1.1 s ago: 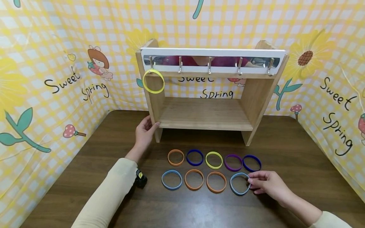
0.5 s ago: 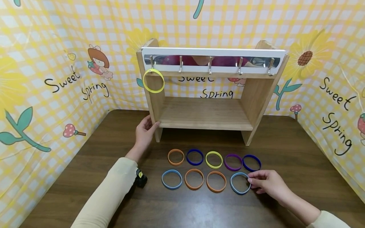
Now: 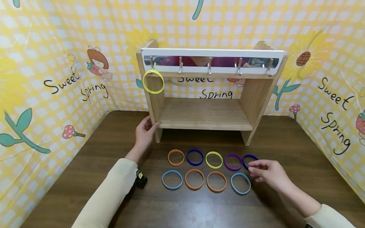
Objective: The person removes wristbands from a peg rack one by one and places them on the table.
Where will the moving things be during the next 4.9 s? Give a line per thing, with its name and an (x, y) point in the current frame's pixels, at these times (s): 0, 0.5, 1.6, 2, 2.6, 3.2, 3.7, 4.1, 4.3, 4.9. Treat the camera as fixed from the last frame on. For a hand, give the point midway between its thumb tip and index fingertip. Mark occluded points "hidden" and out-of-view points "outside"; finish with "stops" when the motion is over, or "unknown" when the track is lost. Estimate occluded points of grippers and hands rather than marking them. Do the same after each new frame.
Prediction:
yellow wristband: (153, 82) (153, 82) (153, 82) (153, 82) (153, 82) (153, 83) (152, 81) (149, 78) (148, 78) (162, 95)
right hand: (241, 166) (225, 142) (183, 102) (169, 94) (157, 88) (154, 87) (154, 85) (152, 83) (152, 83) (166, 97)

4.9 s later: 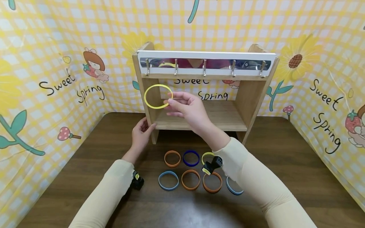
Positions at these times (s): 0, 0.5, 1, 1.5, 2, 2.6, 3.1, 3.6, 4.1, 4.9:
yellow wristband: (159, 96) (181, 115) (200, 126) (216, 137) (229, 148) (244, 160) (255, 172) (260, 178) (262, 181) (261, 181)
right hand: (162, 98) (183, 114) (202, 124) (217, 135) (230, 146) (244, 159) (255, 168) (261, 174) (261, 178) (260, 177)

